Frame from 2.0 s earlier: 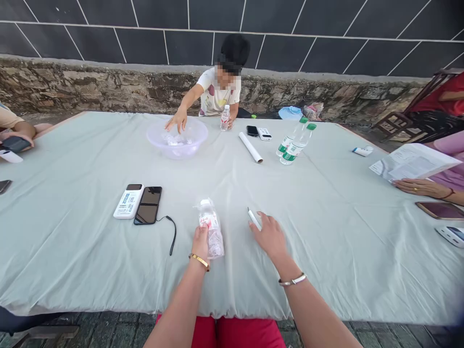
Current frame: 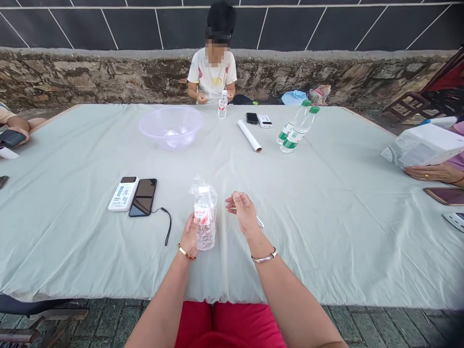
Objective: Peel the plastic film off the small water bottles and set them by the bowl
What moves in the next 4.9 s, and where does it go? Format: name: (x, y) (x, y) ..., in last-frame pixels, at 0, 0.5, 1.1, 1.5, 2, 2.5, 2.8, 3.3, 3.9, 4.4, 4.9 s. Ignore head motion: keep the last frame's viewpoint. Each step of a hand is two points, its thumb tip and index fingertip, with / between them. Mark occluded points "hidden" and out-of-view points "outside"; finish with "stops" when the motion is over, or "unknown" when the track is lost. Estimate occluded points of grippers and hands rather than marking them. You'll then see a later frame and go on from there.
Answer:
small water bottle with red label: (204, 218) (210, 223) (203, 218) (203, 211) (202, 218) (206, 224) (205, 224) (199, 226) (188, 219) (204, 213) (221, 210)
clear plastic film: (204, 211) (213, 210) (206, 213) (206, 206) (207, 218) (215, 230) (220, 222) (227, 218) (217, 206) (201, 194) (197, 204)
left hand: (198, 216)/(201, 211) (205, 220)/(211, 216) (199, 216)/(203, 213) (205, 215)/(197, 206) (197, 212)/(202, 212) (197, 217)/(213, 219) (203, 218)/(209, 220) (199, 218)/(202, 216) (166, 208)/(187, 202) (191, 213)/(196, 205) (187, 204)/(188, 212)
right hand: (231, 191)/(230, 197) (225, 195)/(228, 205) (224, 209)/(229, 220) (216, 217)/(223, 230) (223, 214)/(223, 199) (231, 200)/(229, 207) (241, 197)/(238, 207) (249, 190)/(247, 199) (264, 194)/(264, 185) (197, 229)/(200, 209) (216, 228)/(219, 204)

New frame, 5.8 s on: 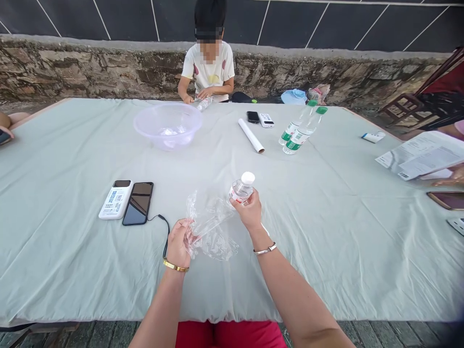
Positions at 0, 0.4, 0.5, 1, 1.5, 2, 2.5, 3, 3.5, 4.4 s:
small water bottle with red label: (241, 190) (248, 200) (249, 201) (249, 201) (249, 201) (249, 201) (249, 201) (249, 201) (251, 193) (236, 102)
clear plastic film: (208, 230) (211, 231) (214, 232) (201, 297) (210, 256) (200, 236) (200, 220) (182, 173) (178, 127) (173, 133)
left hand: (189, 221)/(191, 222) (195, 222)/(197, 227) (202, 225)/(203, 230) (191, 231)/(187, 212) (191, 252)/(187, 257) (202, 216)/(200, 216) (209, 223)/(198, 219) (182, 170)/(177, 173) (178, 129)/(173, 125) (219, 228)/(222, 231)
right hand: (231, 200)/(244, 188) (238, 211)/(254, 195) (244, 214)/(265, 195) (199, 298)/(188, 283) (245, 259)/(229, 252) (209, 256)/(209, 257) (211, 215)/(205, 215) (225, 234)/(221, 236) (238, 211)/(243, 200) (235, 159)/(239, 154)

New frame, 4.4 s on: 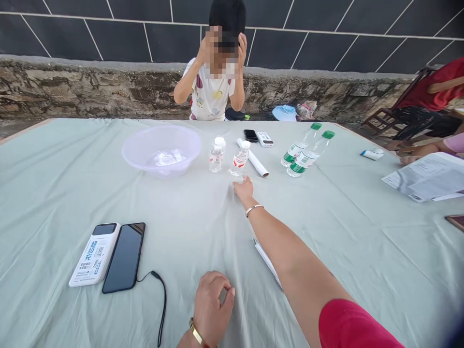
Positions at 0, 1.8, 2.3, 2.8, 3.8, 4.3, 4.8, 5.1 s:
small water bottle with red label: (217, 155) (218, 271) (211, 266) (205, 261) (208, 268) (205, 268) (197, 265) (199, 265)
white utility knife: (267, 262) (268, 265) (246, 280) outside outside stops
clear plastic film: (217, 155) (217, 264) (210, 260) (204, 255) (209, 258) (206, 259) (199, 253) (200, 253)
left hand: (227, 288)/(231, 294) (213, 281)/(219, 277) (211, 277)/(215, 278) (198, 270)/(208, 267) (204, 283)/(211, 277) (199, 289)/(207, 279) (195, 287)/(201, 268) (197, 289)/(201, 268)
right hand: (236, 185)/(240, 179) (267, 262)/(267, 258) (240, 261)/(230, 251) (267, 313)/(254, 303) (238, 272)/(243, 286) (230, 275)/(231, 287) (228, 271)/(228, 276) (222, 279)/(223, 276)

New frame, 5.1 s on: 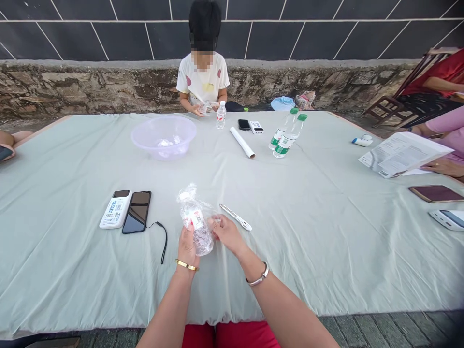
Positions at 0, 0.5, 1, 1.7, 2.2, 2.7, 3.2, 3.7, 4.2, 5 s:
small water bottle with red label: (196, 225) (193, 223) (188, 219) (191, 223) (196, 221) (206, 220) (205, 215) (203, 230) (178, 220) (240, 205)
clear plastic film: (197, 217) (194, 215) (187, 211) (200, 224) (199, 221) (205, 216) (205, 210) (210, 228) (204, 220) (192, 217)
left hand: (191, 222)/(195, 216) (189, 221)/(192, 218) (185, 220)/(187, 216) (187, 220)/(190, 216) (189, 220)/(194, 216) (192, 222)/(206, 214) (210, 229)/(196, 218) (192, 235)/(199, 226) (168, 227)/(178, 213) (185, 223)/(186, 228)
right hand: (209, 219)/(211, 222) (207, 222)/(213, 233) (206, 233)/(214, 241) (220, 226)/(225, 232) (211, 227)/(208, 228) (201, 228)/(203, 218) (213, 216)/(208, 213) (222, 204)/(224, 213) (222, 211)/(221, 213) (230, 215)/(240, 198)

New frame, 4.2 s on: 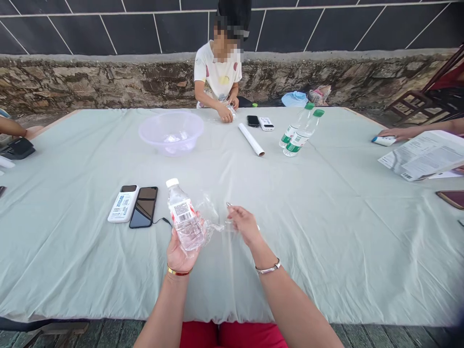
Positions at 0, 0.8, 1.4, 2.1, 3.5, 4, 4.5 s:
small water bottle with red label: (184, 217) (249, 205) (268, 189) (268, 189) (268, 189) (268, 189) (249, 157)
clear plastic film: (210, 218) (198, 215) (200, 222) (199, 252) (194, 201) (171, 132) (172, 139)
left hand: (174, 225)/(185, 211) (191, 221)/(192, 226) (187, 227)/(188, 227) (179, 225)/(180, 223) (199, 187)/(194, 187) (163, 119)/(170, 127) (182, 133)/(175, 128)
right hand: (230, 210)/(229, 212) (238, 215)/(248, 198) (257, 200)/(278, 189) (203, 257)/(192, 216) (228, 214)/(225, 213) (267, 206)/(281, 197) (241, 170)/(250, 167)

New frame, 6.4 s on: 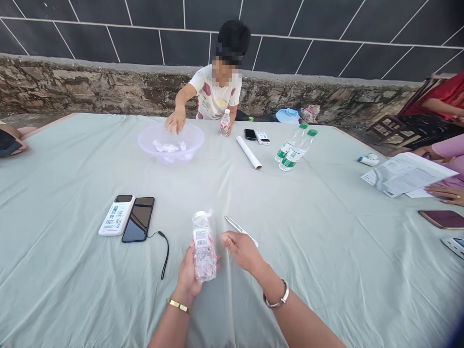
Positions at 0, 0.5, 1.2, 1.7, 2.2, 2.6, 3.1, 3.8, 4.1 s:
small water bottle with red label: (204, 246) (209, 255) (206, 252) (208, 252) (210, 261) (214, 264) (209, 265) (186, 266) (166, 272)
white utility knife: (241, 231) (228, 215) (249, 242) (248, 233) (269, 258) stops
clear plastic film: (204, 243) (204, 244) (201, 242) (202, 244) (208, 250) (213, 258) (216, 255) (213, 257) (199, 254)
left hand: (196, 240)/(206, 240) (196, 240)/(204, 239) (189, 236)/(196, 234) (189, 239)/(197, 238) (192, 239)/(202, 238) (197, 244)/(196, 237) (186, 243)/(204, 248) (167, 242)/(187, 239) (153, 243)/(175, 237)
right hand: (221, 235)/(223, 241) (228, 219)/(227, 215) (246, 239)/(242, 236) (244, 233)/(244, 227) (242, 243)/(243, 238) (212, 244)/(216, 254) (235, 227)/(234, 236) (230, 229)/(231, 238) (224, 233)/(222, 234)

